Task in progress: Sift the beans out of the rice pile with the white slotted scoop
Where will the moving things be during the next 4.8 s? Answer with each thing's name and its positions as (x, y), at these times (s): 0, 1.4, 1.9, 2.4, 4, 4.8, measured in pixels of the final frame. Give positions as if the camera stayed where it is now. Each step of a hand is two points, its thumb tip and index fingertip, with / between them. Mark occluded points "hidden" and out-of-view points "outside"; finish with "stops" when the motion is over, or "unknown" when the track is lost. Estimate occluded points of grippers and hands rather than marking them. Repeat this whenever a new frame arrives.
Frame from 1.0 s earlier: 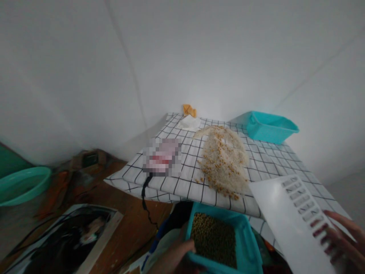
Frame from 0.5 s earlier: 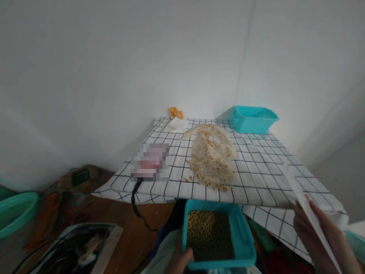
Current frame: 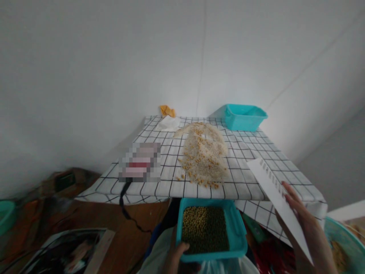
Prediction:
white slotted scoop: (278, 200) (272, 185) (276, 161) (257, 160) hidden (253, 179)
teal plastic tub with beans: (210, 230) (203, 224) (201, 230) (199, 237) (204, 237) (202, 237)
left hand: (189, 241)/(188, 239) (200, 244)/(188, 249) unknown
right hand: (288, 210)/(285, 185) (288, 203)/(289, 193) (293, 167)/(290, 162) (276, 165)/(270, 159) unknown

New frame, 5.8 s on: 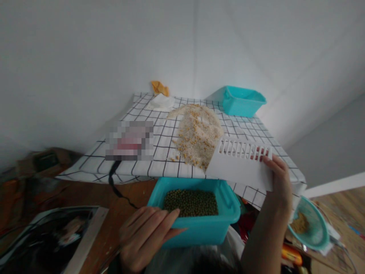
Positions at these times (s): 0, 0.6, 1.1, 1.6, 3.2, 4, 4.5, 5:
white slotted scoop: (241, 163) (237, 158) (235, 158) (237, 160) (227, 158) (271, 155) (260, 148) (256, 138)
right hand: (262, 158)/(261, 154) (257, 154)/(254, 150) (254, 153)/(251, 148) (255, 154)/(252, 150) (245, 153)/(242, 148) (259, 154)/(258, 152) (259, 149)/(257, 147) (262, 146)/(262, 149)

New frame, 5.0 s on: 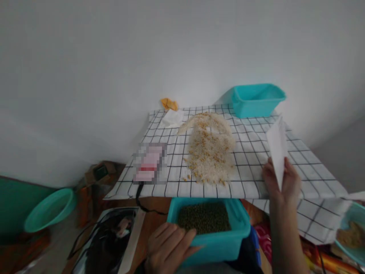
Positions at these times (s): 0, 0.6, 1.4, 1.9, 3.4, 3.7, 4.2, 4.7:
white slotted scoop: (277, 150) (270, 146) (270, 146) (267, 149) (237, 176) (239, 174) (224, 169) (234, 180)
teal plastic tub with beans: hidden (214, 245) (212, 234) (208, 238) (199, 228) (201, 227) (200, 226) (200, 224)
right hand: (286, 160)/(287, 163) (284, 157)/(279, 152) (284, 158)/(280, 150) (286, 160)/(281, 154) (256, 177)/(257, 178) (259, 175)/(258, 177) (242, 170)/(242, 172) (254, 177)/(251, 178)

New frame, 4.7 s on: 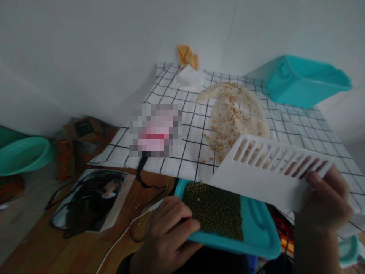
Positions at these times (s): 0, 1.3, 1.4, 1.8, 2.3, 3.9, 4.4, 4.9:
white slotted scoop: (269, 171) (262, 155) (261, 158) (256, 171) hidden (278, 180) (317, 195) (310, 192)
left hand: (203, 235)/(196, 235) (205, 235)/(196, 233) (205, 235)/(196, 233) (205, 234)/(195, 233) (204, 231)/(199, 234) (203, 242)/(199, 235) (209, 238)/(206, 237) (212, 240)/(206, 238)
right hand: (306, 174)/(302, 174) (295, 163)/(295, 167) (294, 163)/(294, 167) (292, 168)/(291, 168) unknown

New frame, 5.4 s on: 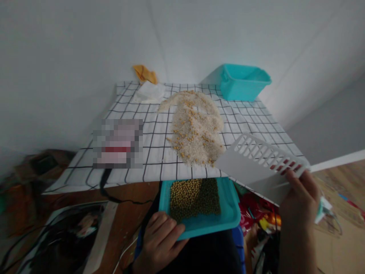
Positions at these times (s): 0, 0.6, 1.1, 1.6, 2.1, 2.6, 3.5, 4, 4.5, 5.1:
white slotted scoop: (261, 167) (255, 167) (253, 167) (252, 167) (257, 165) (256, 161) (256, 168) (255, 170) (252, 169) (246, 165)
right hand: (287, 171)/(286, 168) (282, 169)/(281, 172) (280, 170)/(279, 170) (276, 170)/(275, 166) (283, 169)/(283, 165) (282, 165)/(282, 167) (283, 174)/(283, 170) (283, 174)/(282, 175) (280, 173)/(278, 175) (274, 167)/(272, 168)

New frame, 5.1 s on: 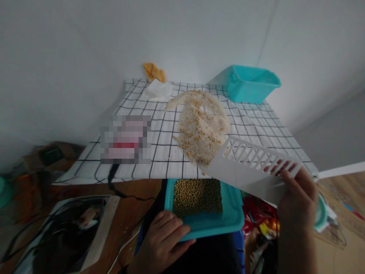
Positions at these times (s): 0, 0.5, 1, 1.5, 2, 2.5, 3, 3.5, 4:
white slotted scoop: (253, 167) (265, 167) (261, 170) (265, 172) (262, 173) (254, 173) (262, 168) (263, 163) (263, 167)
right hand: (282, 171)/(280, 172) (293, 174)/(293, 176) (291, 175)/(290, 179) (294, 178)/(294, 179) (292, 178)/(291, 179) (286, 177)/(285, 175) (291, 173)/(290, 172) (290, 169)/(289, 171) (292, 173)/(291, 177)

